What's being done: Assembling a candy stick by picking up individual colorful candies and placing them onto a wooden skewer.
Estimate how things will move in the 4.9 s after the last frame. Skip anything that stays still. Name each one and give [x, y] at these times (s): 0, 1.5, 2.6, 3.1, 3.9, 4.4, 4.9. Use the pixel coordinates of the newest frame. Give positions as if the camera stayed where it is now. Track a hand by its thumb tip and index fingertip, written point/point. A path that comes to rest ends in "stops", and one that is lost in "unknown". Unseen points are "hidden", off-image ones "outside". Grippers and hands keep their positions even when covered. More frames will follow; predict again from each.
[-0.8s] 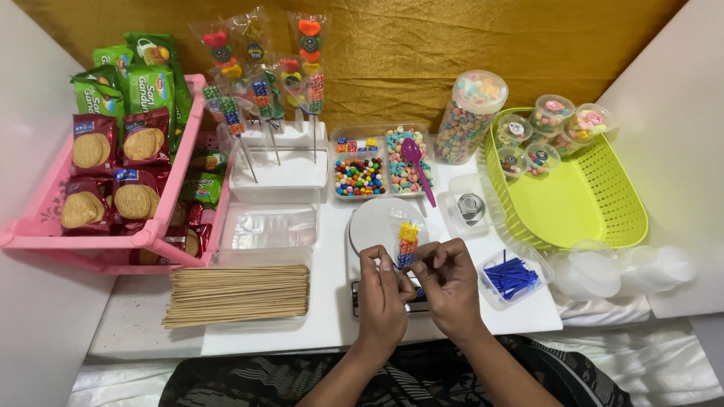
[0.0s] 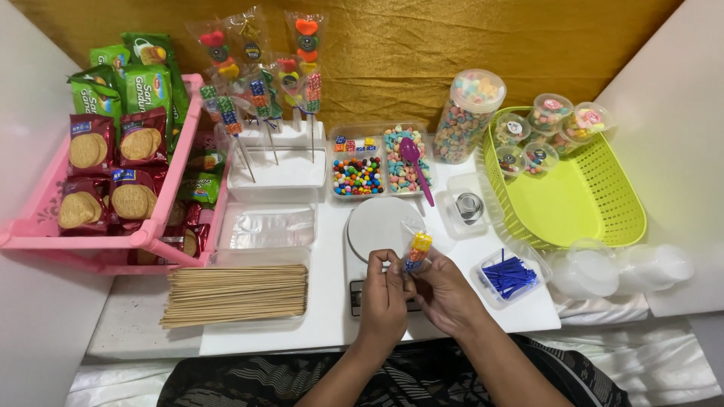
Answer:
colorful candy skewer in clear wrapper: [416, 254] [416, 234] [415, 238] [415, 239] [412, 246] [416, 238] [419, 237]
left hand: [397, 264]/[403, 269] [400, 254]/[402, 265] [394, 268]/[408, 257] [403, 262]/[402, 250] [399, 253]/[401, 269] [399, 259]/[402, 251] [402, 257]/[403, 254]

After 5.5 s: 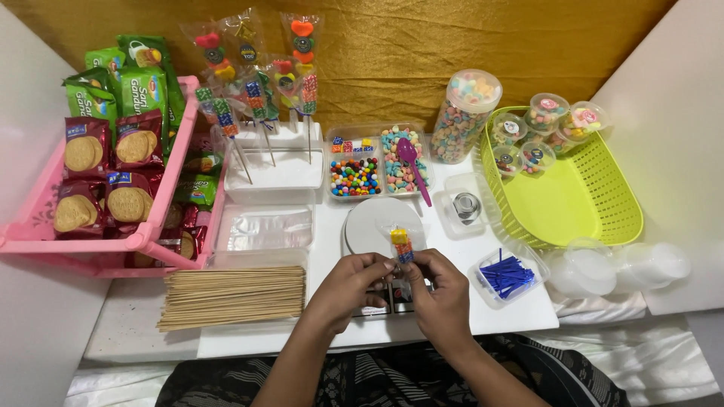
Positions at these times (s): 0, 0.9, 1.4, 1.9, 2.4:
colorful candy skewer in clear wrapper: [404, 251] [417, 240] [413, 241] [407, 235] [406, 233]
left hand: [393, 264]/[395, 272] [401, 257]/[402, 257] [400, 256]/[403, 261] [393, 249]/[396, 255] [390, 247]/[392, 254]

